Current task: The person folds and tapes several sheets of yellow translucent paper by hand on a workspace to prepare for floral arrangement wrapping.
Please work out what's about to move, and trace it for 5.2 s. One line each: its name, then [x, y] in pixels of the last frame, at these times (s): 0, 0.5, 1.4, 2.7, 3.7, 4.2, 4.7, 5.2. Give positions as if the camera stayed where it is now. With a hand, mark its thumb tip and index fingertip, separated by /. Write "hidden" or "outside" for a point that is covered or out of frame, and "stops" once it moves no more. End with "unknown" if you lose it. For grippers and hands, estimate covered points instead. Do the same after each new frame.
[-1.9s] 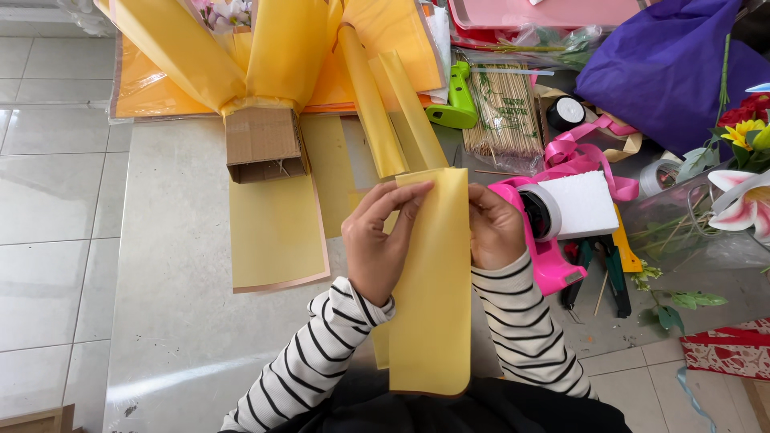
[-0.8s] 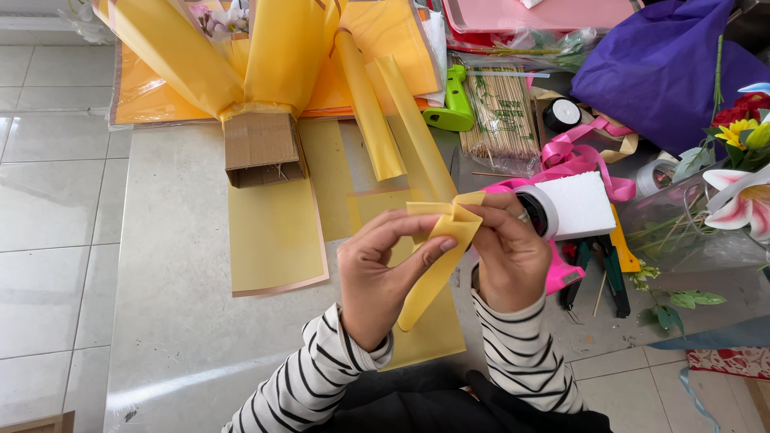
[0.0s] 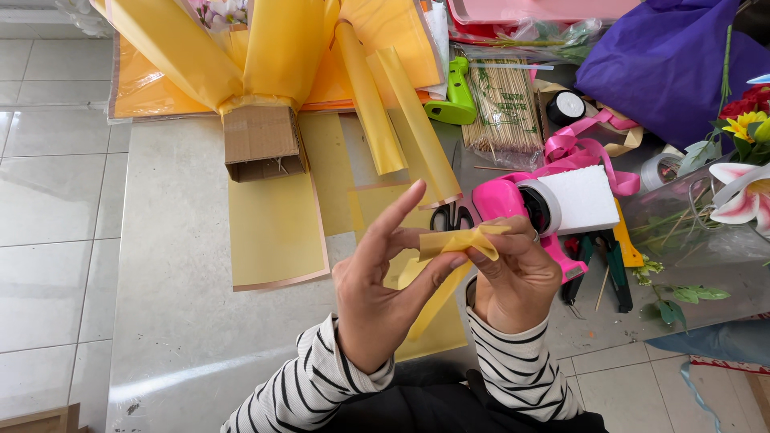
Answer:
yellow translucent paper sheet: [448, 267] [442, 271] [430, 278] [464, 284] [385, 182] [394, 173] [399, 168] [381, 191]
left hand: [463, 259]/[415, 187] [453, 256]/[456, 246] [461, 272]/[465, 262] [451, 342]/[479, 376] [483, 290]/[467, 283] [488, 279]/[473, 271] [518, 272]/[501, 257] [519, 279]/[506, 258]
right hand: [472, 250]/[489, 238] [459, 267]/[517, 194] [480, 278]/[536, 202] [453, 420]/outside [560, 264]/[562, 265] [581, 269]/[584, 265] [552, 298]/[558, 302] [526, 299]/[561, 304]

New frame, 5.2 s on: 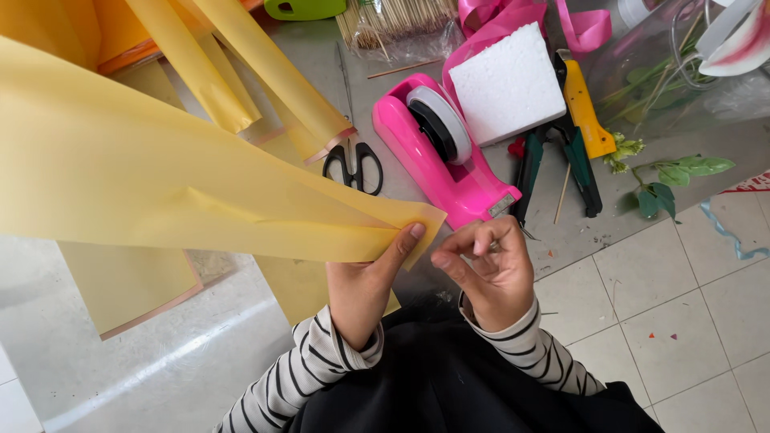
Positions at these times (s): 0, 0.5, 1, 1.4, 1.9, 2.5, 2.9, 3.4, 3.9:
yellow translucent paper sheet: [180, 186] [188, 187] [196, 187] [186, 186] [189, 186] [181, 196] [193, 192] [185, 200] [186, 210]
left hand: [421, 235]/[405, 208] [430, 237]/[419, 216] [426, 232]/[414, 216] [415, 225]/[402, 216] [407, 228]/[393, 211] [410, 235]/[393, 219] [419, 246]/[400, 219] [429, 244]/[415, 214] [423, 248]/[402, 215]
right hand: [439, 254]/[482, 251] [433, 241]/[468, 231] [432, 241]/[472, 210] [501, 187]/[507, 188] [527, 217]/[525, 217] [525, 220]/[517, 222] [489, 242]/[487, 240] [429, 252]/[437, 248] [433, 245]/[443, 199]

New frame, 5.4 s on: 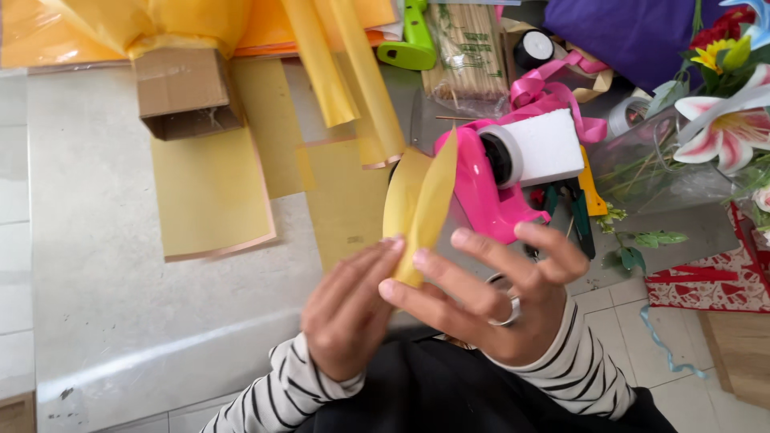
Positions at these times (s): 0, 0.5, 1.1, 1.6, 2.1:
yellow translucent paper sheet: [419, 210] [325, 283] [327, 291] stops
left hand: [394, 283]/[397, 248] [246, 296]/[251, 293] [244, 304]/[225, 275] [317, 295]/[313, 257] [320, 293]/[311, 256]
right hand: [400, 282]/[388, 281] [349, 295]/[365, 291] [359, 297]/[364, 303] [353, 291]/[338, 265] [380, 313]/[391, 269]

